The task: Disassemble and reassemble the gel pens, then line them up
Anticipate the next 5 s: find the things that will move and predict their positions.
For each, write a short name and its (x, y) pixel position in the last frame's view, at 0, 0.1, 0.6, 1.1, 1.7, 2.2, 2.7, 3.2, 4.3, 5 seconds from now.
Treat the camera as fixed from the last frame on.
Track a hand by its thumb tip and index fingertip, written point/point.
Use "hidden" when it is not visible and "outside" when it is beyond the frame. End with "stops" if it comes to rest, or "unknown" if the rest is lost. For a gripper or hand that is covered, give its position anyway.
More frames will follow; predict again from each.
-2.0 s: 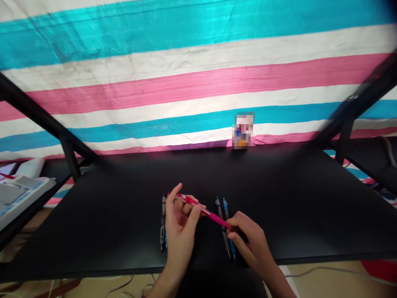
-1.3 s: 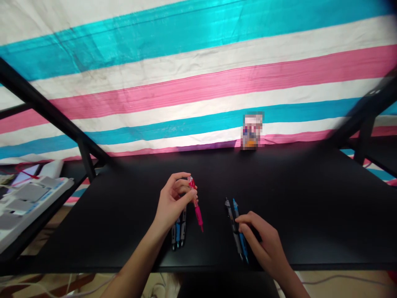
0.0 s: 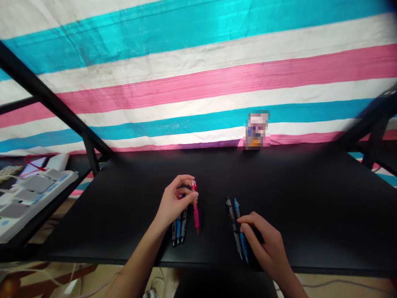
pink gel pen: (195, 206) (195, 207) (191, 214) stops
gray gel pen: (234, 228) (234, 228) (234, 228) (234, 228) (232, 228) (228, 230) (223, 229) (221, 229) (221, 227) (222, 224)
left hand: (199, 193)/(194, 181) (198, 193)/(193, 182) (195, 201)/(200, 189) (225, 228)/(242, 220) (235, 234)/(241, 236) (217, 232)/(228, 226) (213, 233)/(215, 219) (198, 226)/(201, 228) (193, 224)/(194, 224) (192, 222)/(192, 221)
right hand: (244, 224)/(238, 225) (244, 224)/(238, 225) (244, 224)/(238, 226) (258, 222)/(251, 223) (260, 228)/(253, 231) (247, 228)/(250, 247) (239, 230)/(238, 235) (248, 224)/(254, 247) (250, 229)/(249, 240) (252, 227)/(252, 227)

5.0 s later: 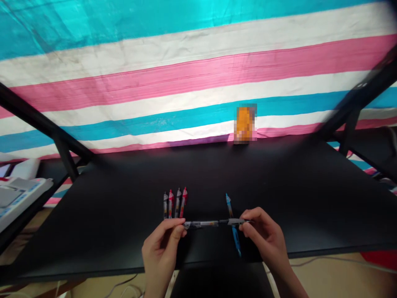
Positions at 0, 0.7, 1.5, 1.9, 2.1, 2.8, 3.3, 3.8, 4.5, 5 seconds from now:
gray gel pen: (214, 223) (213, 221) (212, 228) (211, 231) (214, 231) (209, 226) (210, 231) (211, 230) (184, 183) (190, 205)
left hand: (182, 224)/(183, 223) (170, 223)/(171, 220) (182, 226)/(184, 226) (182, 230)/(185, 231) (181, 230)/(184, 230) (179, 227)/(180, 227) (177, 228)/(180, 229) (178, 225)/(183, 229) (181, 170)/(163, 149) (197, 191)/(190, 178)
right hand: (244, 222)/(244, 222) (261, 219)/(260, 222) (242, 229)/(242, 229) (241, 225)/(243, 241) (246, 229)/(239, 238) (238, 225)/(235, 230) (239, 224)/(239, 242) (240, 229)/(244, 245) (262, 187)/(252, 183) (246, 143)/(248, 135)

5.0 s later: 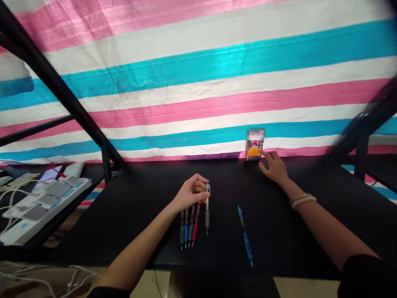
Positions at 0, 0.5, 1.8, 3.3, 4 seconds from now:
gray gel pen: (207, 208) (208, 208) (207, 211) (202, 223) hidden
blue gel pen: (245, 235) (245, 235) (245, 235) (245, 235) (229, 216)
left hand: (213, 196)/(207, 186) (213, 196)/(208, 185) (212, 198)/(208, 187) (204, 210)/(209, 200) (222, 212)/(229, 213)
right hand: (257, 160)/(259, 153) (256, 161)/(257, 154) (252, 162)/(251, 161) (242, 233)/(263, 235) (235, 224)/(237, 229)

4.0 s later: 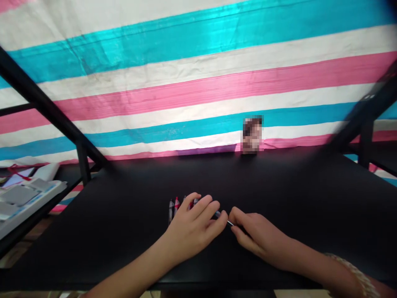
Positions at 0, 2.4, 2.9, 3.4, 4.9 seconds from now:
blue gel pen: (223, 218) (233, 256) (225, 256) (228, 251) (239, 247)
right hand: (231, 227)/(233, 233) (271, 243)/(270, 274) (263, 248)/(263, 271) (264, 245)/(265, 272) (292, 249)/(291, 247)

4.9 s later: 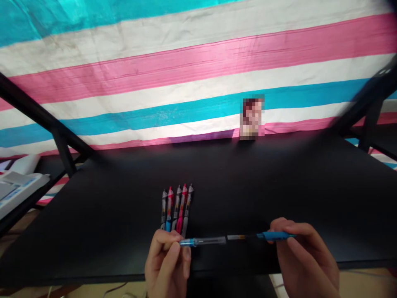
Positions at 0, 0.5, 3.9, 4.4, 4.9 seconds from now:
blue gel pen: (234, 238) (227, 241) (190, 208) (191, 213) (193, 212)
left hand: (175, 237)/(175, 246) (185, 242)/(187, 245) (196, 188)/(186, 173) (199, 194)/(188, 178) (200, 190)/(186, 179)
right hand: (290, 239)/(289, 236) (262, 239)/(259, 248) unknown

